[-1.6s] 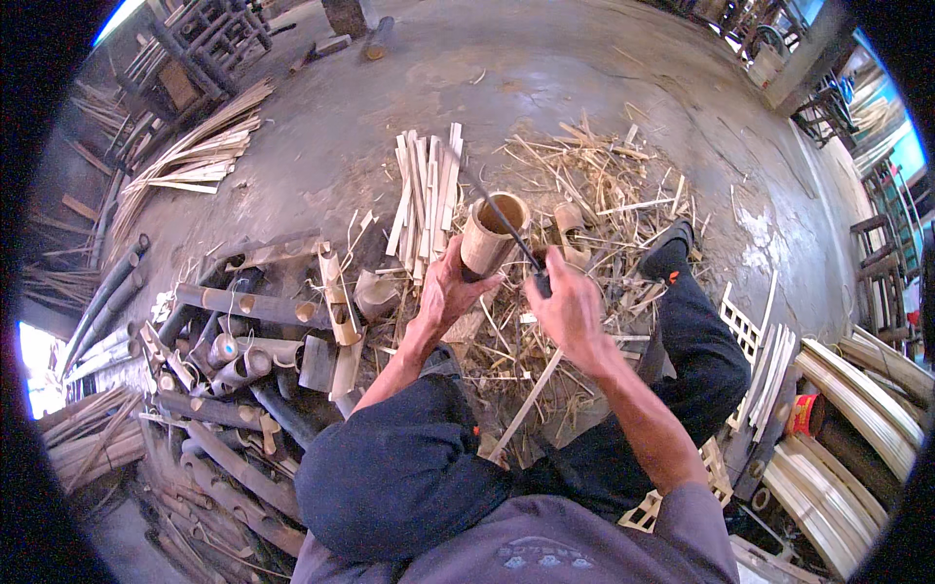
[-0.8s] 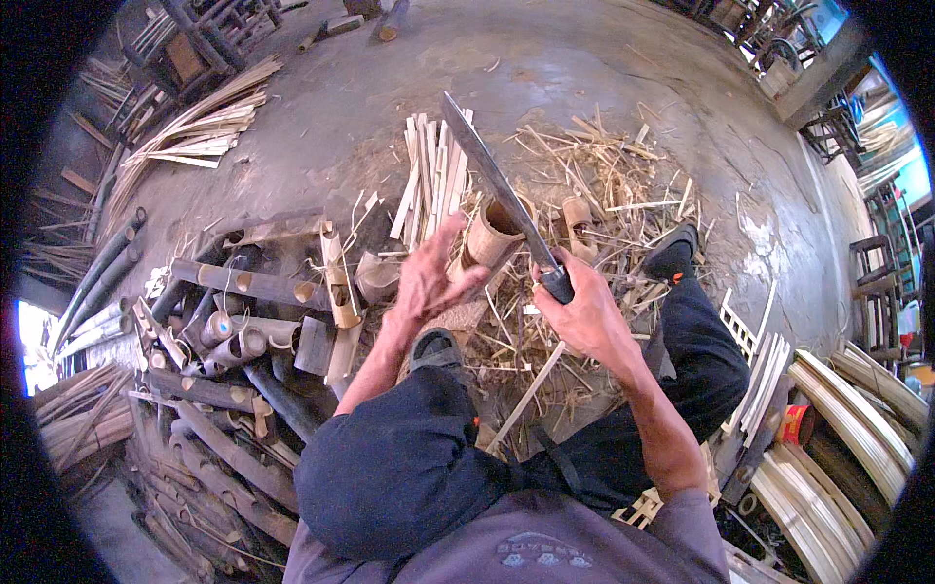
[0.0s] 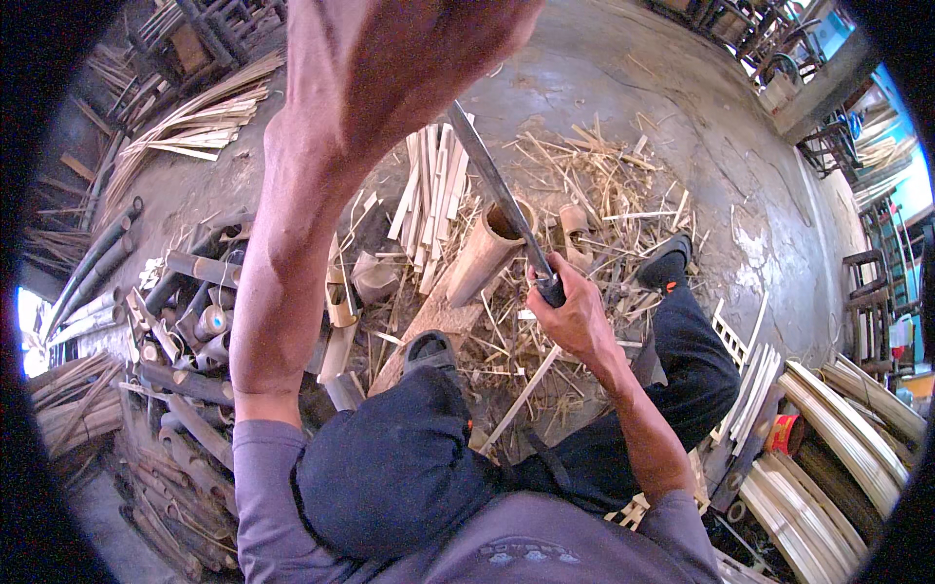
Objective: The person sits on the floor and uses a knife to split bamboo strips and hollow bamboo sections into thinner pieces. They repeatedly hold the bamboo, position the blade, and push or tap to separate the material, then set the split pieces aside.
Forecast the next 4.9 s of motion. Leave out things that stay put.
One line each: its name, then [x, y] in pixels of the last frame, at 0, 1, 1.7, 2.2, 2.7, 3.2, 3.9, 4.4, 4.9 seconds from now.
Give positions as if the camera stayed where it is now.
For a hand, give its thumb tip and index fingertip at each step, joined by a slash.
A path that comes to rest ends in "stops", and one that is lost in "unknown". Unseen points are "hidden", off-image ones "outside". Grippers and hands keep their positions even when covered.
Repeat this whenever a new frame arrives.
long knife with black handle: [504, 200] [505, 227] [518, 258] [474, 293] [482, 342] [557, 290] [480, 213] [489, 230] [504, 179]
bamboo section: [485, 254] [496, 258] [514, 234] [471, 244] [418, 273] [416, 238] [465, 258] [471, 268] [463, 219]
half-round bamboo piece: hidden hidden hidden [539, 227] [594, 316] stops
right hand: [536, 291]/[541, 273] [533, 308]/[544, 296] [517, 294]/[526, 281] [479, 320]/[485, 315] [488, 371]/[497, 360] [550, 346]/[552, 345] [525, 319]/[524, 281] [521, 333]/[518, 312] [529, 301]/[532, 270]

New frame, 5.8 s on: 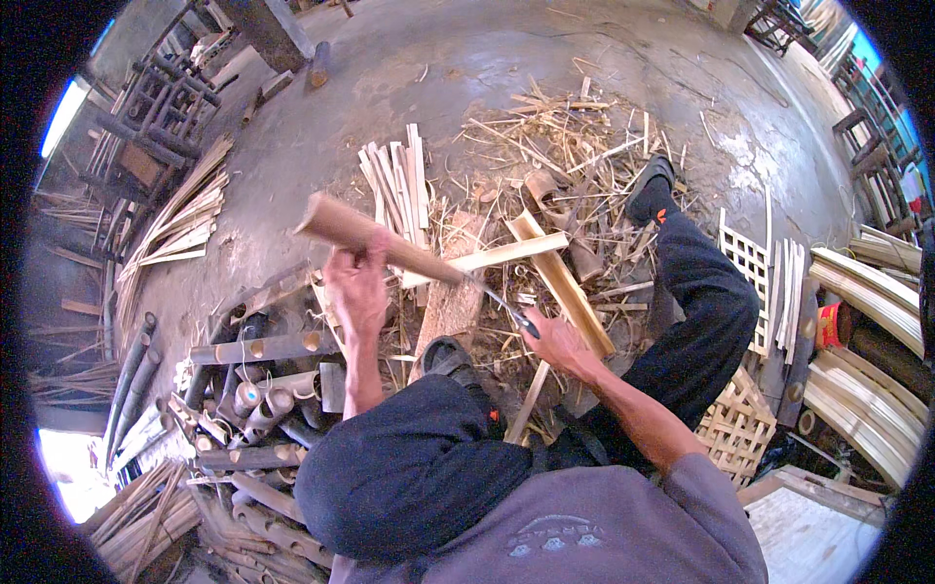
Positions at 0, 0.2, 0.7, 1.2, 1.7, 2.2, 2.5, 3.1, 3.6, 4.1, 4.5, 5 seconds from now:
long knife with black handle: [501, 302] [541, 300] [431, 231] [422, 242] [444, 245] [458, 246] [490, 285] [507, 273] [470, 327] [429, 300] [468, 250] [432, 274]
bamboo section: [380, 244] [367, 260] [443, 276] [442, 276] [440, 262] [445, 257] [432, 257] [388, 240] [276, 191] [442, 236] [447, 282] [425, 239]
narrow pale bamboo slat: hidden hidden hidden hidden hidden [460, 233] [510, 275] stops
left hand: [381, 236]/[374, 235] [367, 253]/[362, 252] [453, 283]/[446, 286] [452, 290]/[449, 275] [441, 281]/[426, 268] [449, 232]/[436, 232] [424, 233]/[414, 227] [413, 277]/[413, 264] [331, 230]/[322, 210] [439, 319]/[441, 313] [414, 380]/[411, 347] [427, 304]/[426, 310]
right hand: [527, 330]/[528, 315] [539, 312]/[547, 299] [508, 313]/[491, 277] [488, 328]/[482, 295] [478, 306]/[479, 280] [508, 300]/[508, 277] [530, 330]/[536, 314] [537, 324]/[548, 316] [495, 354]/[505, 347] [499, 296]/[506, 282] [541, 234]/[543, 220] [492, 283]/[505, 272]

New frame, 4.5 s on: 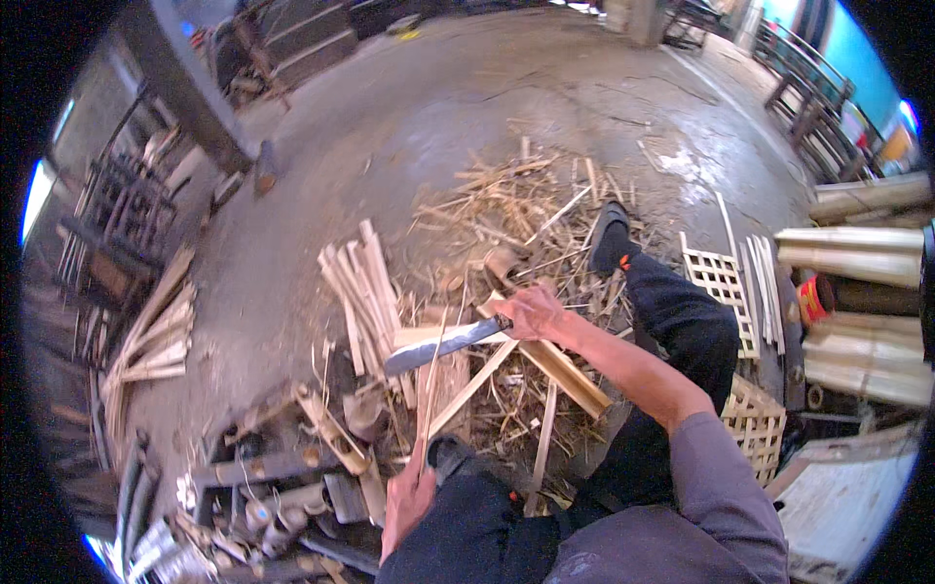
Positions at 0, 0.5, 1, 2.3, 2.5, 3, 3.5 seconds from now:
long knife with black handle: [446, 343] [416, 378] [488, 253] [420, 354] [419, 383] [429, 351] [493, 262]
bamboo section: [432, 383] [403, 346] [410, 376] [370, 376] [427, 351] [402, 391] [409, 373]
left hand: [422, 482]/[411, 451] [418, 410]/[418, 416] [407, 458]/[420, 451] [385, 394]/[394, 385] [434, 417]/[439, 418] [396, 421]/[402, 409] [419, 446]/[427, 426]
right hand: [514, 313]/[512, 298] [476, 374]/[487, 360] [516, 301]/[532, 297] [478, 376]/[484, 357] [481, 379]/[484, 369] [491, 358]/[500, 349] [529, 309]/[539, 302]

